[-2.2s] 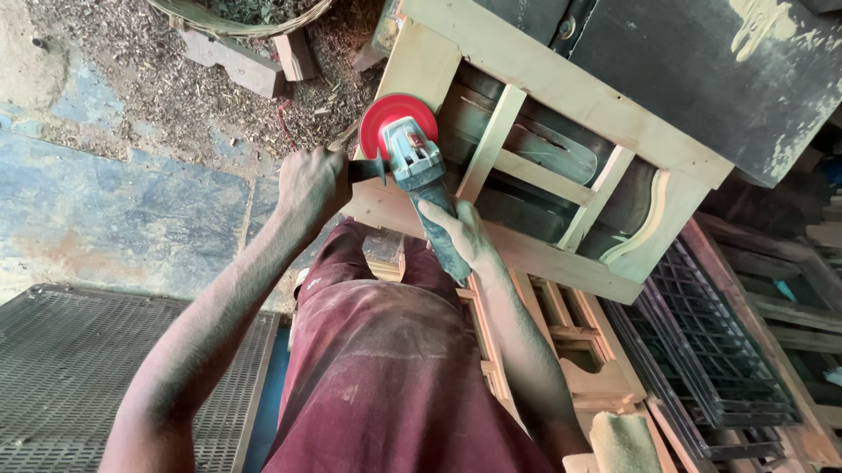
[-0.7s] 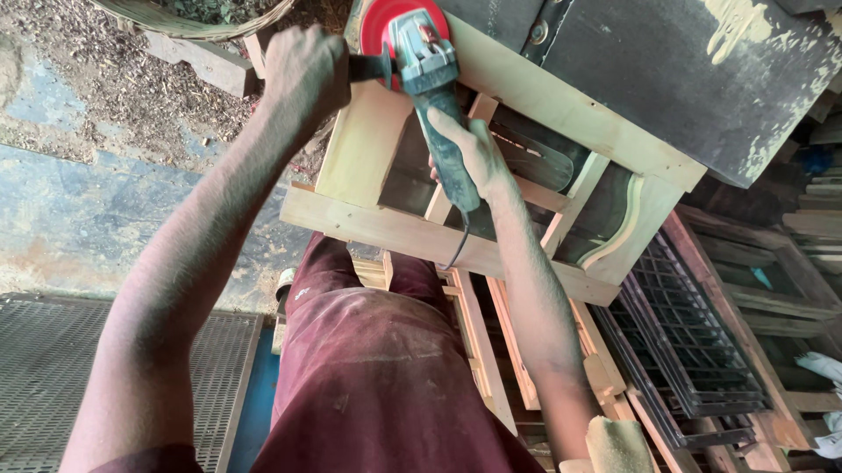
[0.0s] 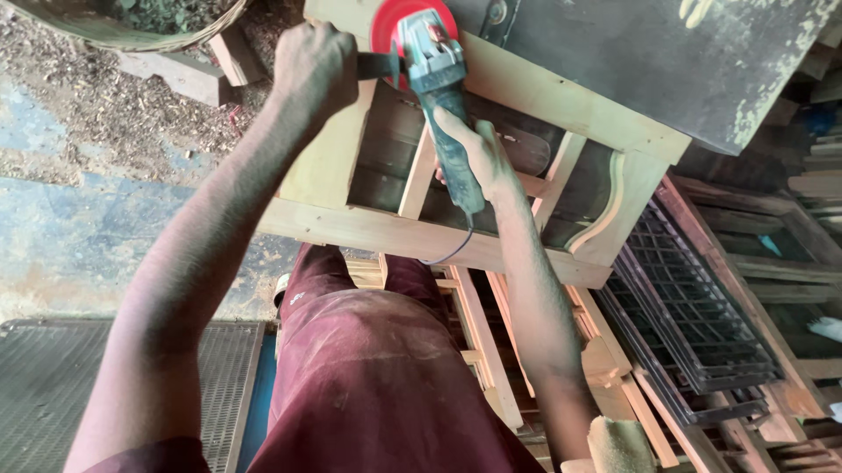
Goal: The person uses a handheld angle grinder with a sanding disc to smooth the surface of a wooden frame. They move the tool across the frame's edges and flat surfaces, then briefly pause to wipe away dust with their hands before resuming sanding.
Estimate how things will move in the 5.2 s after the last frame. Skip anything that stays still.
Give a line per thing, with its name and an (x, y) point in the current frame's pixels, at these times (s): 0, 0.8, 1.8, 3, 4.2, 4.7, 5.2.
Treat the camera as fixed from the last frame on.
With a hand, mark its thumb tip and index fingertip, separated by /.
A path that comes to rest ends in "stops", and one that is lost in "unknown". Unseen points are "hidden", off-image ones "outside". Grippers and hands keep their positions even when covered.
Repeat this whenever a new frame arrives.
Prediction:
angle grinder with red disc: (438, 81) (386, 63) (516, 127) (631, 177) (665, 213) (641, 262) (646, 221)
left hand: (347, 61)/(335, 68) (293, 47)/(281, 51) (426, 97)/(421, 93) (555, 142)/(551, 142) (611, 176)/(611, 173) (594, 226)/(586, 224) (595, 180)/(587, 178)
right hand: (442, 112)/(438, 144) (391, 96)/(398, 134) (526, 156)/(508, 177) (643, 203)/(618, 216) (676, 237)/(645, 246) (648, 284)/(625, 284) (657, 249)/(627, 256)

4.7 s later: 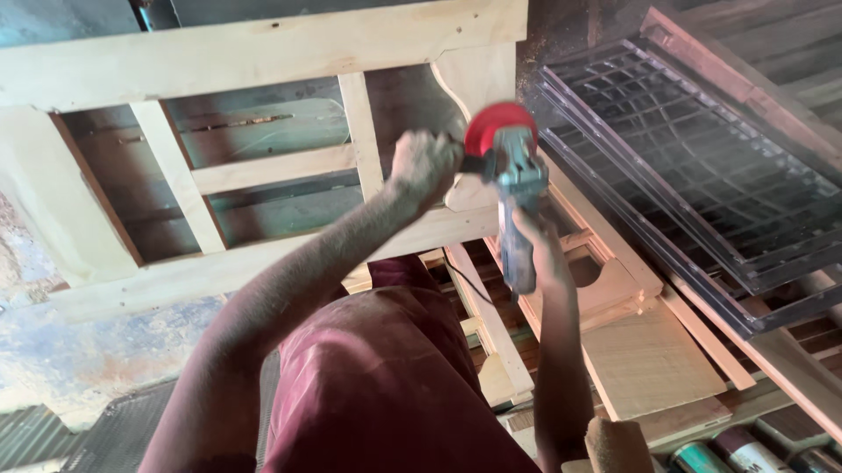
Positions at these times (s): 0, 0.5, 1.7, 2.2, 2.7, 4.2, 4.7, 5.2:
angle grinder with red disc: (517, 184) (498, 132) (509, 140) (514, 224) (493, 143) (498, 261) (508, 113) (514, 267)
left hand: (447, 161)/(444, 162) (419, 108)/(415, 109) (437, 116)/(428, 107) (444, 199)/(442, 203) (407, 120)/(407, 117) (430, 251)/(434, 239) (423, 93)/(429, 80) (450, 243)/(450, 242)
right hand: (517, 212)/(506, 218) (503, 167)/(491, 184) (514, 176)/(498, 194) (517, 249)/(500, 255) (496, 174)/(484, 189) (497, 290)/(486, 290) (513, 152)/(497, 168) (514, 293)/(502, 300)

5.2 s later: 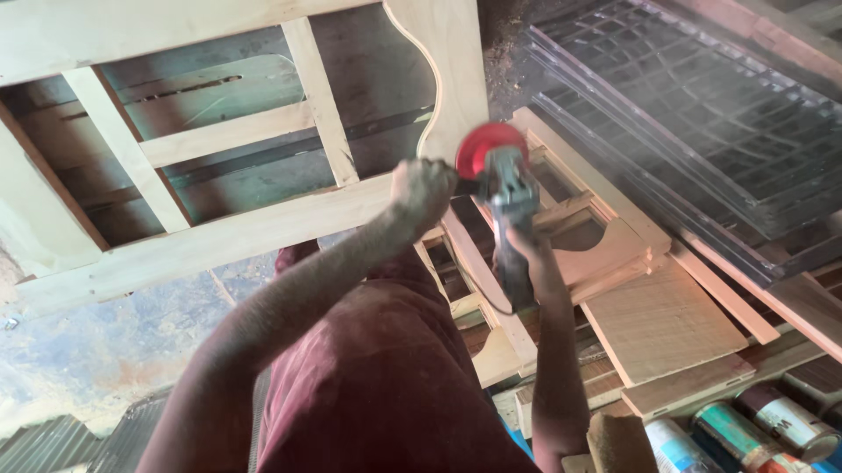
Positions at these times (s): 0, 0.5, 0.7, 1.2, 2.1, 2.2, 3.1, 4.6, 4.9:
angle grinder with red disc: (510, 205) (481, 228) (433, 240) (374, 207) (335, 152) (349, 187) (235, 264) (193, 200) (213, 179)
left hand: (440, 187)/(441, 187) (410, 225)/(408, 215) (363, 243)/(360, 237) (301, 201)/(301, 200) (257, 144)/(262, 143) (278, 177)/(277, 187) (165, 280)/(170, 284) (134, 209)/(137, 215) (148, 194)/(149, 200)
right hand: (512, 231)/(501, 243) (486, 260)/(481, 267) (438, 271)/(438, 278) (373, 239)/(379, 250) (332, 186)/(347, 202) (348, 227)/(359, 237) (240, 303)/(258, 301) (184, 237)/(215, 246) (209, 216)/(237, 228)

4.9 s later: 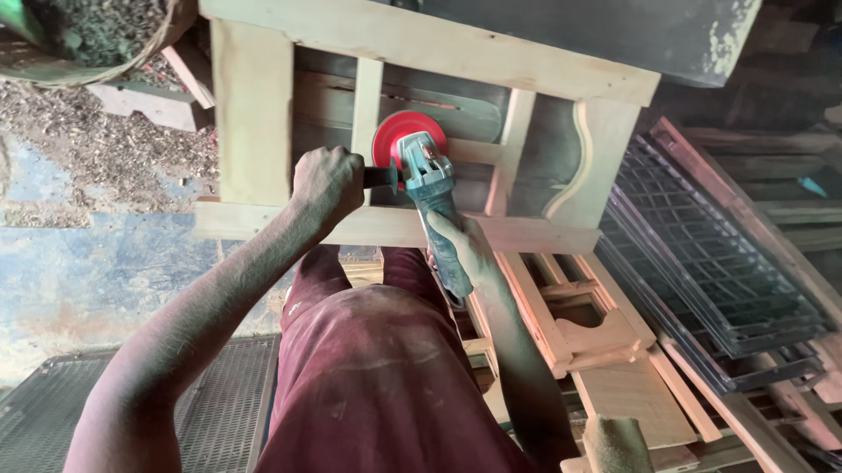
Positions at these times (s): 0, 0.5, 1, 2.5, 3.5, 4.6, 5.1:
angle grinder with red disc: (430, 187) (601, 210) (471, 234) (581, 308) outside outside outside
left hand: (349, 177)/(344, 182) (439, 189)/(437, 193) (356, 193)/(350, 197) (448, 223)/(448, 226) (553, 343)/(554, 338) (540, 339)/(524, 316) (588, 326)/(580, 300)
right hand: (434, 216)/(431, 231) (516, 231)/(506, 240) (448, 228)/(449, 240) (527, 258)/(520, 263) (584, 278)/(567, 266) (499, 334)/(531, 319) (553, 342)/(549, 325)

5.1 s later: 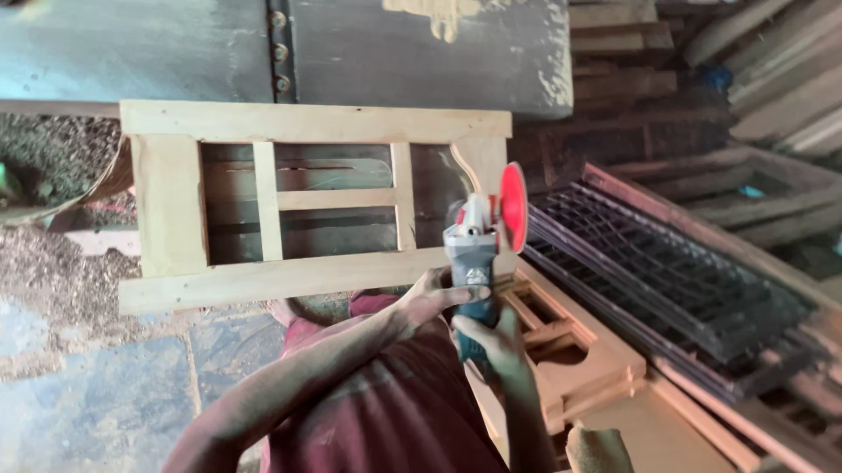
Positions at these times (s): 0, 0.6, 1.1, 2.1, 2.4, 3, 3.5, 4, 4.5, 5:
angle grinder with red disc: (472, 252) (538, 63) (543, 57) (532, 54) stops
pale wooden frame with crossbars: (326, 198) (326, 198) (326, 198) (368, 165) (381, 178) (382, 223) (366, 220) (362, 213) (361, 213) (368, 199)
left hand: (479, 292)/(479, 277) (394, 287)/(389, 237) (391, 283)/(398, 248) (345, 270)/(347, 225) (367, 295)/(363, 246) (342, 221)/(352, 189) (352, 135)/(355, 130) (346, 134)/(344, 123) (332, 200)/(313, 164) (330, 185)/(308, 145)
right hand: (460, 320)/(458, 308) (540, 123)/(564, 111) (550, 106)/(566, 89) (438, 263)/(449, 221) (464, 270)/(472, 232) (525, 191)/(506, 171) (474, 150)/(462, 135) (455, 149)/(448, 129) (412, 195)/(428, 165) (413, 174)/(426, 145)

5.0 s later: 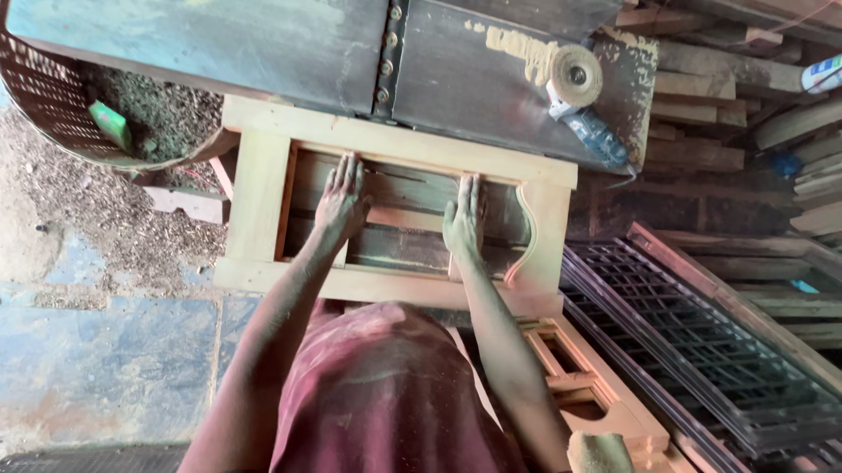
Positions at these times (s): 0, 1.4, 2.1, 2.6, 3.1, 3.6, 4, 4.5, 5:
left hand: (370, 200)/(357, 161) (378, 252)/(363, 217) (347, 308)/(343, 275) (353, 307)/(348, 264) (322, 302)/(302, 260) (296, 264)/(273, 228) (325, 152)/(298, 115) (303, 291)/(276, 257) (292, 277)/(308, 245)
right hand: (452, 203)/(470, 176) (444, 257)/(471, 229) (450, 312)/(467, 281) (441, 311)/(462, 282) (519, 294)/(543, 274) (533, 282)/(563, 263) (538, 194)/(568, 172) (526, 298)/(553, 274) (528, 285)/(525, 260)

